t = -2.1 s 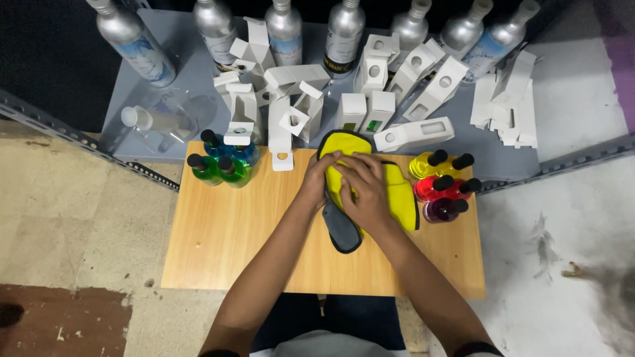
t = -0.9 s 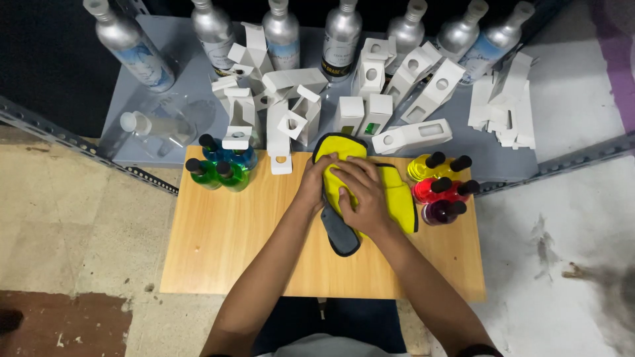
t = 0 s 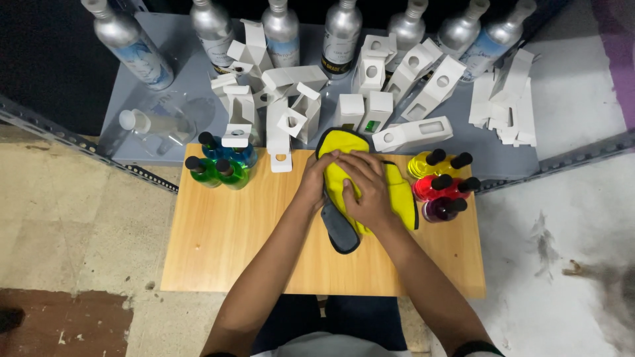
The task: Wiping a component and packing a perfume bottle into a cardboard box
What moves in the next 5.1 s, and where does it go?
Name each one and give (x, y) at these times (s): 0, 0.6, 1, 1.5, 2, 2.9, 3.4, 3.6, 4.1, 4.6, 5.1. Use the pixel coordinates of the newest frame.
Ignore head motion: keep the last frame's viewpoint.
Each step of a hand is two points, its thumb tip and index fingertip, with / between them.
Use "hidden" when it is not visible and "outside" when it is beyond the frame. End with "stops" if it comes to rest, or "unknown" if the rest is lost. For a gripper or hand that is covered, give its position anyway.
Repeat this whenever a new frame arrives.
right hand: (346, 177)/(334, 159) (346, 177)/(335, 157) (337, 190)/(326, 169) (338, 193)/(329, 168) (342, 186)/(335, 162) (353, 176)/(341, 156) (355, 182)/(338, 167) (342, 196)/(326, 180) (348, 190)/(332, 172) stops

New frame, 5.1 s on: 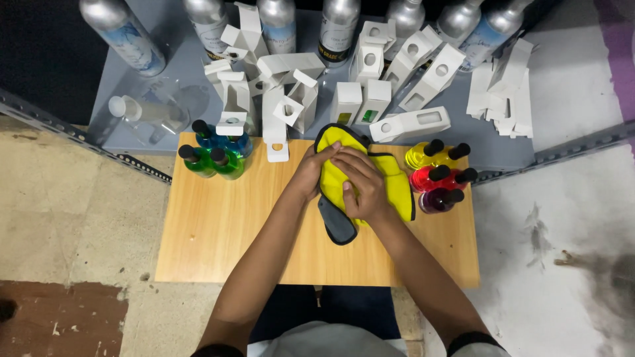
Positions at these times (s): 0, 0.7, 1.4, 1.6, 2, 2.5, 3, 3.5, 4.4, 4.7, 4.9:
left hand: (339, 142)/(339, 147) (336, 142)/(338, 145) (340, 138)/(339, 145) (339, 140)/(341, 144) (344, 133)/(344, 137) (341, 130)/(342, 134) (329, 130)/(337, 136) (327, 142)/(343, 144) (328, 148)/(340, 133) (330, 149)/(345, 133) (330, 145)/(340, 134)
right hand: (346, 179)/(331, 159) (337, 191)/(321, 169) (347, 179)/(330, 158) (336, 189)/(322, 168) (359, 164)/(343, 147) (356, 161)/(341, 148) (341, 174)/(323, 166) (352, 164)/(340, 163) (347, 164)/(332, 160) (355, 161)/(339, 154) (343, 171)/(327, 164)

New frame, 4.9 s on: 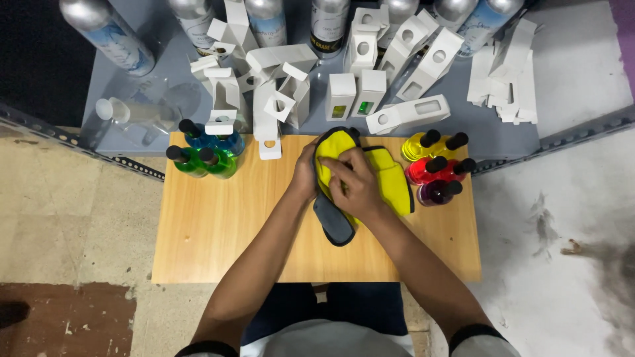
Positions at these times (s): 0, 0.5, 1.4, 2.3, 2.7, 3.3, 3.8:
left hand: (324, 141)/(334, 129) (312, 131)/(338, 132) (313, 128)/(343, 130) (312, 125)/(334, 124) (314, 127)/(332, 125) (322, 133)/(335, 125) (322, 138)/(335, 128)
right hand: (337, 168)/(319, 162) (340, 163)/(322, 156) (354, 152)/(339, 135) (331, 166)/(314, 157) (326, 170)/(316, 156) (332, 163)/(321, 150) (338, 163)/(326, 152)

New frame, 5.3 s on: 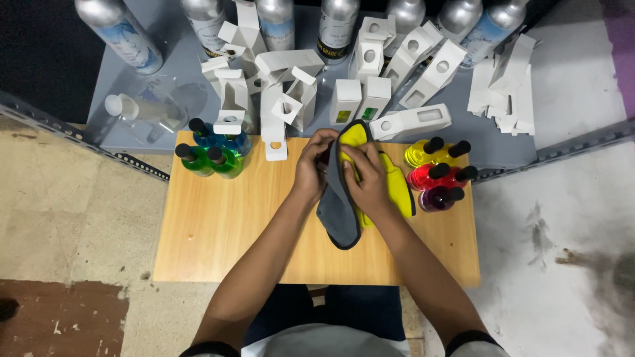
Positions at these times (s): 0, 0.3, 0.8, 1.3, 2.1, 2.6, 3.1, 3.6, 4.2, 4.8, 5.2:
yellow and grey cleaning cloth: (357, 182) (356, 185) (358, 185) (359, 186) (357, 188) (357, 190) stops
dark purple perfume bottle with black cap: (325, 158) (342, 135) hidden hidden hidden (332, 138) (332, 138) (332, 139) (328, 151) stops
left hand: (325, 149)/(337, 136) (318, 143)/(331, 134) (318, 137)/(344, 140) (332, 145)/(350, 143) (322, 136)/(344, 119) (319, 135)/(336, 117) (316, 141)/(336, 119) (316, 144)/(337, 123) (322, 152)/(339, 124) (321, 153)/(338, 125) (331, 148)/(350, 127)
right hand: (348, 159)/(339, 144) (329, 179)/(320, 167) (343, 166)/(328, 157) (351, 158)/(339, 144) (346, 162)/(335, 149) (336, 169)/(322, 157) (331, 177)/(318, 164) (333, 175)/(325, 175) (339, 187)/(332, 189) (336, 186)/(333, 186) (347, 160)/(338, 151)

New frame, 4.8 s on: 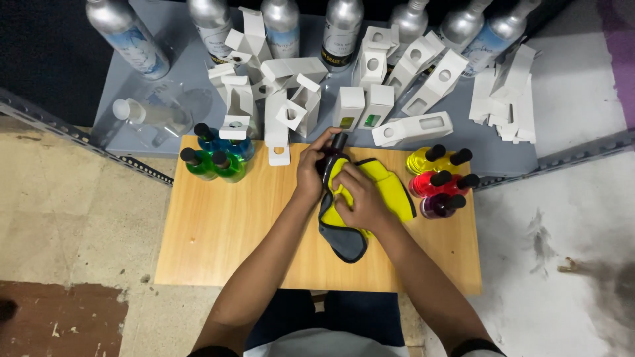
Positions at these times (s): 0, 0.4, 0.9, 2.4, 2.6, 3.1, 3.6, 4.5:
dark purple perfume bottle with black cap: (330, 156) (331, 157) (331, 159) (370, 158) (370, 157) (334, 162) (336, 174) (340, 178)
left hand: (324, 158)/(342, 131) (335, 154)/(354, 133) (329, 148)/(332, 126) (368, 174)/(355, 152) (364, 170)/(355, 155) (322, 143)/(320, 143) (321, 146)/(330, 131) (336, 152)/(332, 127)
right hand: (339, 191)/(336, 191) (350, 166)/(341, 157) (353, 171)/(349, 167) (381, 144)/(379, 138) (383, 147)/(383, 140) (347, 170)/(350, 145) (342, 181)/(340, 146) (349, 168)/(348, 152)

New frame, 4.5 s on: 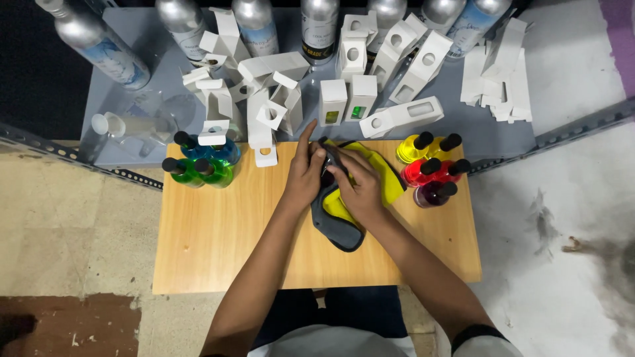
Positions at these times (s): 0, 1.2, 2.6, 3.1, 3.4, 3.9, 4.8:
yellow and grey cleaning cloth: (351, 195) (346, 195) (344, 196) (345, 196) (341, 195) (345, 192) (348, 216)
dark purple perfume bottle with black cap: (326, 175) (302, 162) (322, 152) (329, 165) (335, 177) (325, 166) (320, 140)
left hand: (320, 149)/(314, 124) (286, 143)/(306, 134) (297, 144)/(310, 130) (317, 150)/(322, 149) (329, 164)/(332, 161) (299, 154)/(310, 153) (320, 155)/(311, 121)
right hand: (333, 165)/(329, 149) (321, 192)/(311, 170) (335, 175)/(353, 138) (344, 180)/(349, 141) (362, 182)/(352, 141) (364, 173)/(355, 150) (335, 166)/(323, 173)

